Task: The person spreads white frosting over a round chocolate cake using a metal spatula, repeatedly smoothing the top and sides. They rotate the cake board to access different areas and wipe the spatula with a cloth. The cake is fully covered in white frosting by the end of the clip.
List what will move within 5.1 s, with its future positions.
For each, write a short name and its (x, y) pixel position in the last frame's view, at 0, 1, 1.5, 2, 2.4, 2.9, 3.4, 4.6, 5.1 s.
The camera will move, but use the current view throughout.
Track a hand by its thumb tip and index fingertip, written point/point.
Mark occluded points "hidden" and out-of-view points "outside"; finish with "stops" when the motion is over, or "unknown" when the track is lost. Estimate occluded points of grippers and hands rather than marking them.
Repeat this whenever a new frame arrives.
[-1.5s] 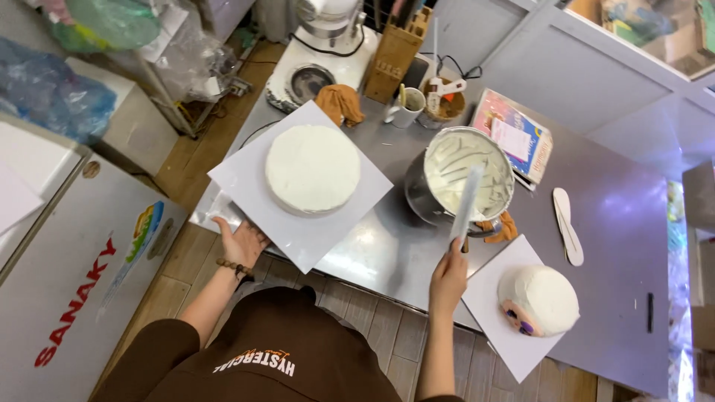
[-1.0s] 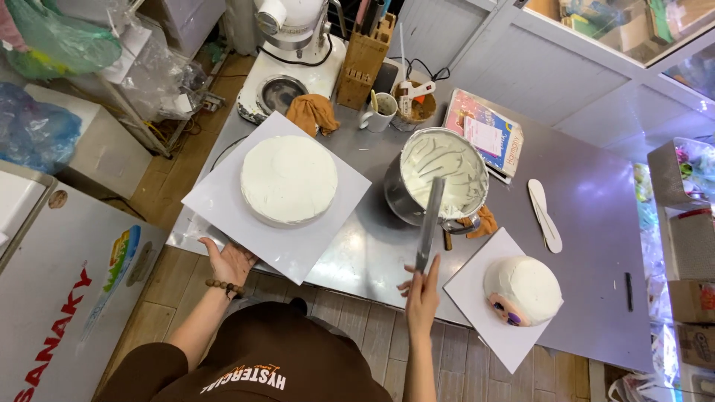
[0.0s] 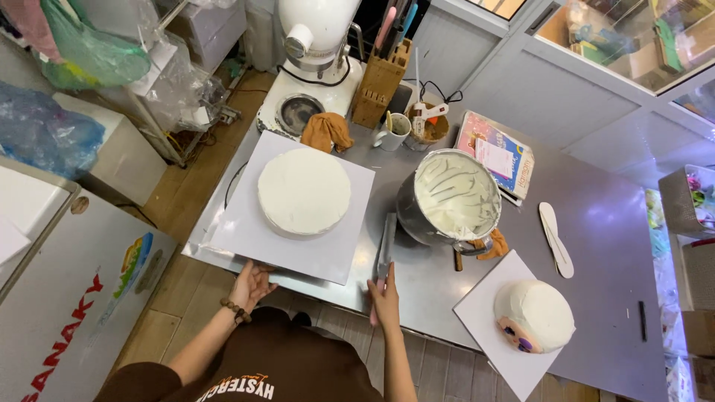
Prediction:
white frosted round cake on square white board: (302, 195) (303, 215) (307, 215) (283, 198) stops
metal spatula with pink handle: (383, 268) (371, 246) stops
orange cloth: (492, 245) (499, 251) (447, 256) (341, 265) (116, 286) (46, 386) (7, 384) (38, 311) (162, 303)
left hand: (247, 258)/(272, 272) (272, 273)/(278, 281) (297, 286)/(298, 285) (260, 303)/(292, 272) (197, 253)/(216, 215) (147, 290)/(158, 281) (89, 303)/(86, 287) (30, 294)/(30, 275) (69, 269)/(135, 250)
right hand: (370, 281)/(395, 261) (506, 237)/(516, 232) unknown

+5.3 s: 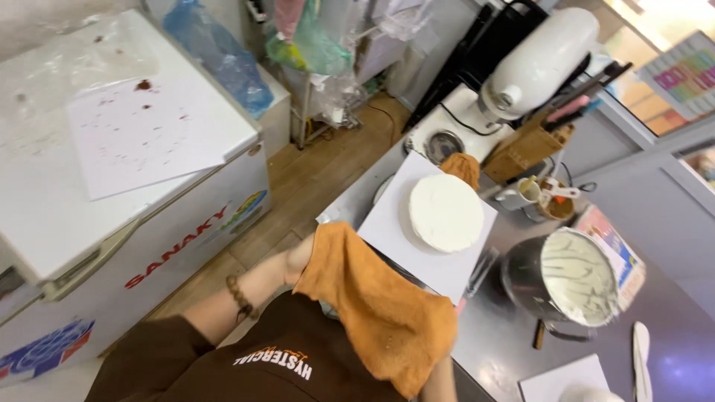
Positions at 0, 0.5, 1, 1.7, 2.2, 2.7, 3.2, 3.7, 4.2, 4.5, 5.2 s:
orange cloth: (378, 307) (380, 315) (421, 312) (497, 328) (436, 283) (417, 272) (383, 270) (393, 276) (449, 291) (390, 278) (413, 280)
left hand: (330, 227)/(357, 246) (386, 298)/(401, 296) (432, 315)/(420, 306) (382, 264)/(371, 245) (393, 294)/(370, 252) (358, 234)/(349, 209) (368, 251)/(355, 234) (384, 273)/(370, 240) (376, 268)/(355, 223) (384, 291)/(369, 246) (362, 234)/(354, 219)
right hand: (450, 299)/(429, 277) (374, 327)/(380, 303) (452, 401)/(446, 350) (485, 329)/(507, 305) (434, 291)/(435, 275) (421, 281)/(422, 268) (385, 280)/(385, 265) (399, 286)/(400, 276) (445, 298)/(443, 291) (398, 289)/(398, 273) (417, 287)/(418, 273)

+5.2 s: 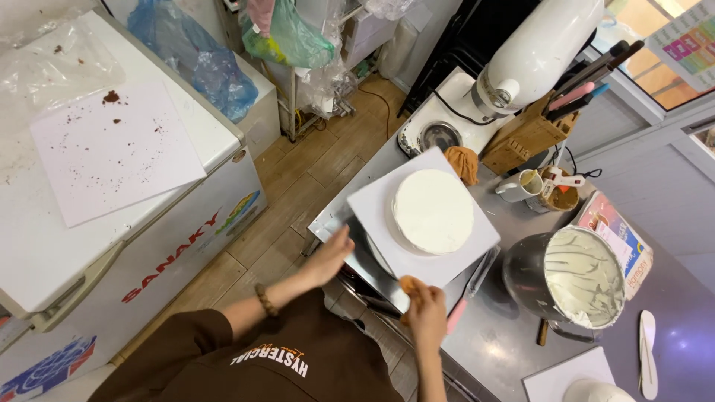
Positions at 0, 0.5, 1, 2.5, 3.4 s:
white frosted round cake on square white board: (431, 214) (417, 222) (424, 230) (433, 222) (433, 222)
orange cloth: (410, 288) (389, 293) (384, 287) (372, 260) (399, 300)
left hand: (354, 245)/(347, 225) (360, 263)/(351, 240) (380, 292)/(357, 260) (351, 245)/(344, 209) (387, 316)/(407, 308)
right hand: (414, 296)/(415, 280) (390, 296)/(391, 283) (394, 297)/(392, 285) (399, 263)/(379, 242) (396, 327)/(407, 284)

